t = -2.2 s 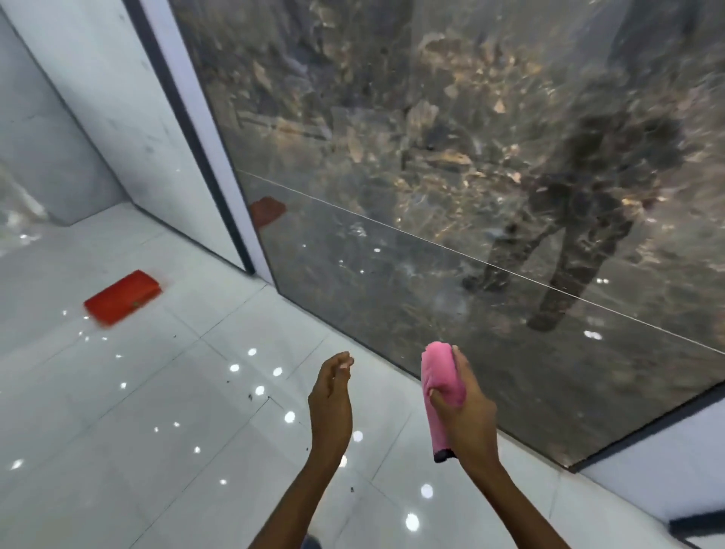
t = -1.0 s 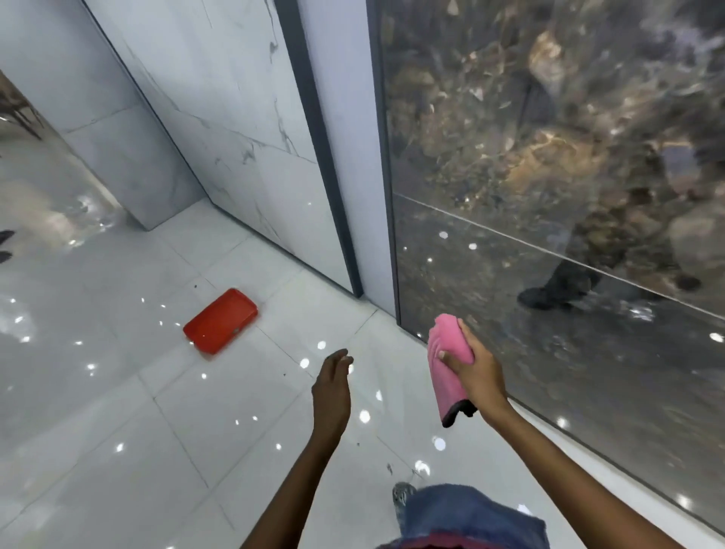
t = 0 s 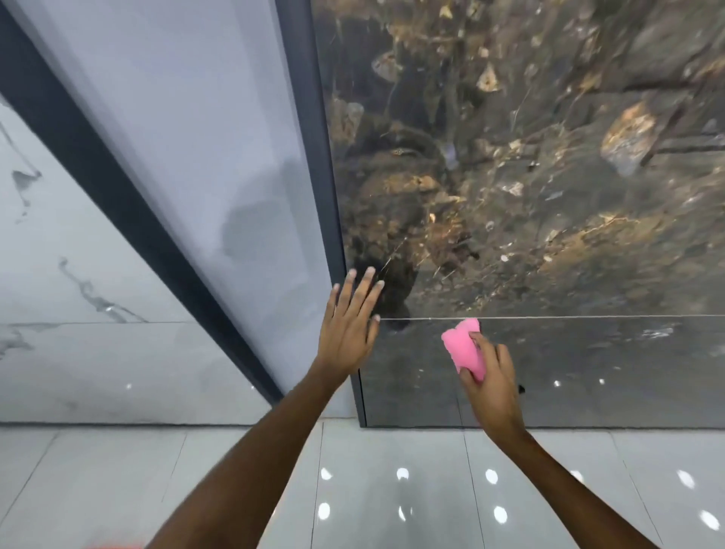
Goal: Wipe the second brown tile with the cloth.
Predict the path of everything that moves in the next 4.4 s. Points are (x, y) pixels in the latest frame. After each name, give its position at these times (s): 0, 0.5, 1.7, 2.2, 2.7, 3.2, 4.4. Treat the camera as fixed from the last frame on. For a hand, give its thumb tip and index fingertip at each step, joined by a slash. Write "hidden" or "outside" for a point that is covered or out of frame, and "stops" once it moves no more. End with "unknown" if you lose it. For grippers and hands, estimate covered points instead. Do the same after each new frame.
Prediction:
pink cloth with black trim: (464, 348) (457, 311) (431, 334) (467, 331) (447, 348) (434, 364) (408, 410)
left hand: (374, 312)/(376, 277) (380, 285)/(383, 267) (385, 303)/(377, 279) (395, 320)/(397, 298) (390, 327)/(391, 309) (383, 352)/(383, 338) (383, 373)/(375, 360)
right hand: (467, 372)/(474, 336) (443, 319)/(446, 304) (437, 332)/(427, 324) (461, 334)/(461, 324) (448, 351)/(447, 343) (428, 367)/(424, 357) (413, 412)/(393, 409)

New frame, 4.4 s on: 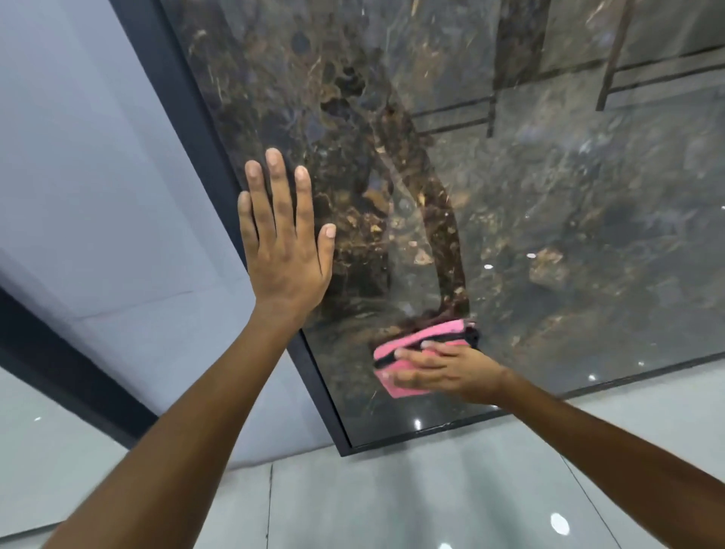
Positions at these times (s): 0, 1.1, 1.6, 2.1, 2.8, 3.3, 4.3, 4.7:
pink cloth with black trim: (421, 355) (376, 409) (461, 287) outside (421, 72) (502, 157) (433, 295) (602, 224)
left hand: (323, 214)/(289, 164) (347, 296)/(324, 262) (355, 293)/(334, 254) outside outside (316, 19)/outside (357, 232)/(333, 185) (368, 305)/(354, 274)
right hand: (433, 364)/(385, 356) (389, 428)/(354, 433) (460, 299)/(427, 280) outside (413, 113)/(349, 57) (492, 217)/(468, 171) (446, 321)/(406, 320) (565, 267)/(604, 210)

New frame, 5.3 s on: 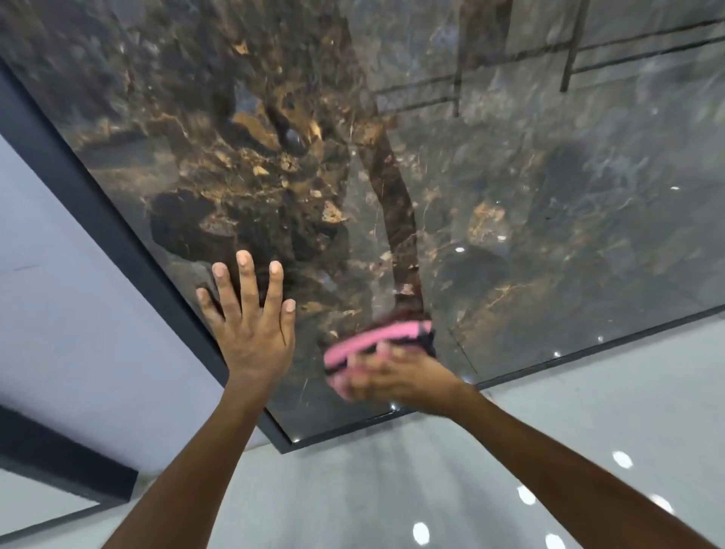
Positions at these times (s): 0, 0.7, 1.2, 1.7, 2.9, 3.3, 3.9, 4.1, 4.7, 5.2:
pink cloth with black trim: (374, 351) (390, 364) (504, 360) (549, 117) outside outside outside outside (537, 153) (610, 150)
left hand: (291, 297)/(269, 260) (316, 347)/(299, 318) (316, 345)/(298, 321) (300, 15)/outside outside unknown
right hand: (408, 366)/(356, 369) (394, 375)/(353, 368) (482, 363)/(518, 354) (506, 138)/(595, 80) outside outside outside outside (559, 166)/(504, 157) (614, 166)/(584, 133)

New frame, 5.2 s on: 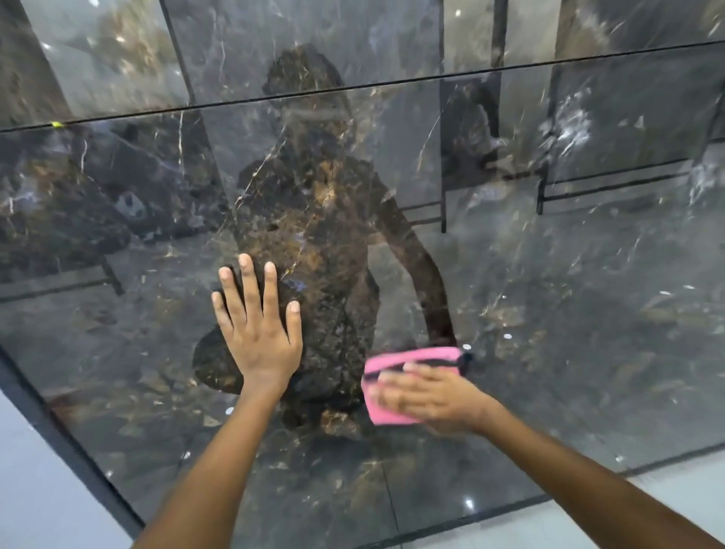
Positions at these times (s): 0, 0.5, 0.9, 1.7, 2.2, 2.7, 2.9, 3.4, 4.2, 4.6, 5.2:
pink cloth with black trim: (408, 383) (361, 417) (462, 334) (411, 476) (437, 465) (414, 508) (384, 498) (491, 456) (506, 489) (437, 426) (559, 260)
left hand: (289, 297)/(260, 259) (308, 334)/(282, 294) (334, 376)/(305, 346) (342, 408)/(318, 383) (350, 435)/(329, 412) (350, 435)/(331, 413) (352, 440)/(334, 419) (356, 444)/(341, 423) (354, 445)/(340, 424) (355, 405)/(345, 381) (330, 230)/(296, 192)
right hand: (420, 389)/(381, 376) (375, 422)/(332, 427) (451, 357)/(460, 313) (426, 482)/(384, 485) (433, 465)/(417, 441) (422, 516)/(390, 513) (385, 514)/(354, 512) (459, 464)/(494, 451) (516, 477)/(540, 477) (442, 427)/(446, 395) (530, 273)/(572, 235)

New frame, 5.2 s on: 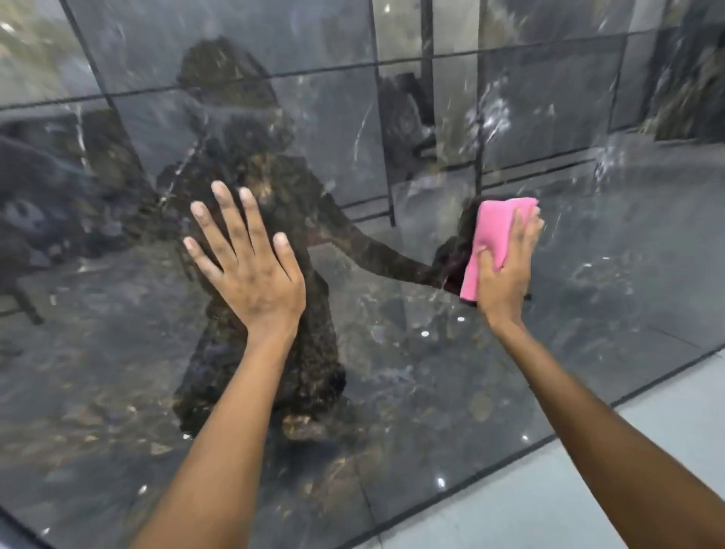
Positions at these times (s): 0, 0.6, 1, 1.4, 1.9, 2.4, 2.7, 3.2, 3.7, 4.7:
pink cloth with black trim: (495, 243) (375, 187) (426, 93) (448, 73) (590, 69) (528, 34) (481, 182) (514, 190) (487, 173) (439, 274)
left hand: (273, 230)/(231, 193) (199, 165)/(156, 104) (208, 170)/(163, 113) (214, 168)/(169, 115) (354, 157)/(311, 121) (353, 157)/(310, 124) (360, 200)/(321, 165) (357, 208)/(322, 176) (354, 268)/(333, 235) (348, 332)/(329, 303)
right hand: (471, 258)/(503, 219) (374, 244)/(346, 195) (387, 136)/(407, 64) (419, 116)/(450, 43) (576, 81)/(618, 51) (490, 106)/(499, 32) (487, 204)/(450, 180) (515, 210)/(510, 168) (478, 194)/(471, 157) (435, 291)/(419, 263)

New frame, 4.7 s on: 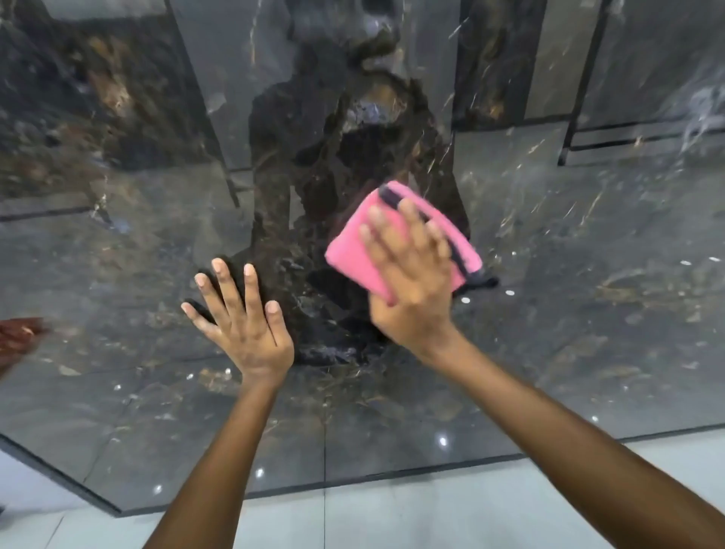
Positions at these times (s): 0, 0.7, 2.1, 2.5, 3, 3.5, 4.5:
pink cloth with black trim: (397, 243) (451, 405) (451, 395) (422, 463) (475, 350) (442, 236) outside
left hand: (267, 293)/(239, 255) (312, 361)/(286, 336) (312, 372)/(294, 346) (308, 372)/(290, 348) (329, 322)/(312, 294) (314, 160)/(279, 96) (302, 45)/outside
right hand: (389, 265)/(370, 224) (449, 419)/(415, 397) (436, 407)/(459, 386) (432, 457)/(432, 464) (456, 349)/(504, 330) (456, 245)/(449, 179) outside

